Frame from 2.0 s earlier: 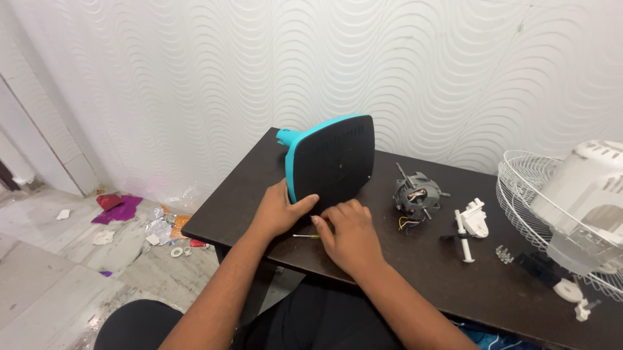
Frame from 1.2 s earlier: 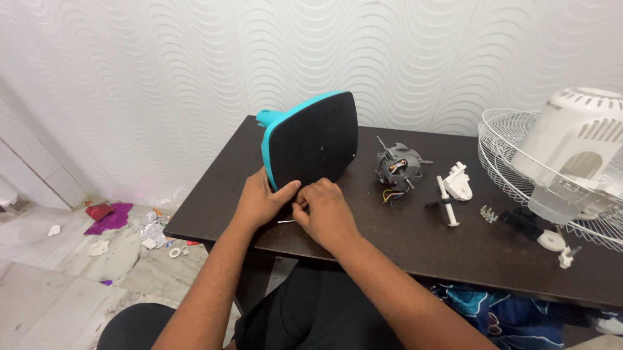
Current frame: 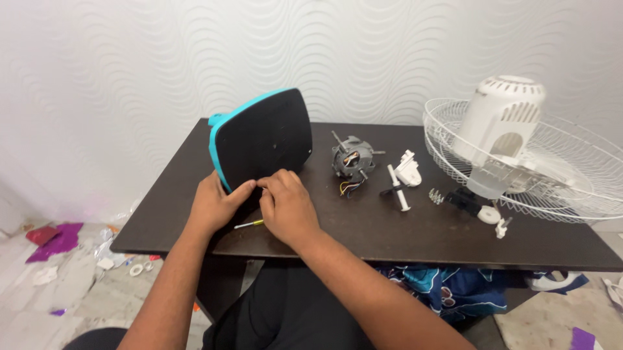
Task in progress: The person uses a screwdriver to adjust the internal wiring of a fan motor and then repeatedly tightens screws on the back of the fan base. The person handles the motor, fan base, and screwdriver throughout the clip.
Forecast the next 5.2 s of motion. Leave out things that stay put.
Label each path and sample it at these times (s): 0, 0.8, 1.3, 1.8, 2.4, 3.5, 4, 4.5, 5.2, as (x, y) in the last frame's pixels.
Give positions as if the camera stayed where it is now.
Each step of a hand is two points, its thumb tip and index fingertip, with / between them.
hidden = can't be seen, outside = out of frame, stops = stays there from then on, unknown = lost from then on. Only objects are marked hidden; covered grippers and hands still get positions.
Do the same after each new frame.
teal and black fan base: (262, 139) (263, 141) (259, 144) (249, 149) (247, 148) (245, 150) (245, 150) (247, 151) (241, 148)
left hand: (251, 184)/(242, 173) (251, 183)/(240, 171) (250, 182)/(238, 169) (232, 176)/(213, 159) (229, 176)/(204, 154) (227, 178)/(201, 157) (227, 179)/(200, 159) (229, 177)/(196, 159) (209, 170)/(173, 158)
right hand: (266, 191)/(261, 186) (257, 194)/(261, 189) (269, 184)/(268, 180) (344, 217)/(350, 214) (445, 207)/(450, 206) (455, 231)/(448, 212) (453, 230)/(449, 212) (454, 223)/(450, 205) (387, 229)/(380, 216)

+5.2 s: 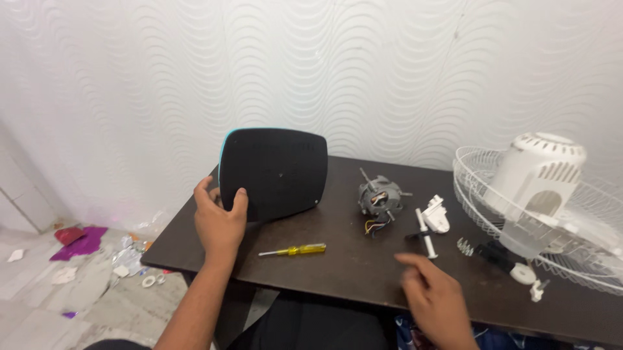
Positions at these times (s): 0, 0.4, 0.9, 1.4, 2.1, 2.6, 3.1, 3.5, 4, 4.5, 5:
teal and black fan base: (273, 174) (264, 172) (260, 168) (274, 164) (294, 160) stops
yellow screwdriver: (294, 251) (297, 249) (317, 226) (316, 230) (313, 228) (314, 230) (314, 233) (316, 232) (316, 231) (316, 232) (314, 237)
left hand: (240, 192)/(209, 177) (219, 201)/(202, 182) (218, 194)/(204, 176) (243, 162)/(215, 140) (289, 197)/(280, 189) (290, 201)/(280, 190) stops
right hand: (410, 273)/(404, 259) (311, 255)/(308, 246) (325, 234)/(324, 222) (325, 234)/(317, 221) (317, 235)/(317, 222) (320, 229)/(320, 229) (321, 230)/(320, 232) (322, 228)/(321, 233) (322, 227)/(321, 231) (324, 230)/(322, 234) (314, 239)/(315, 235)

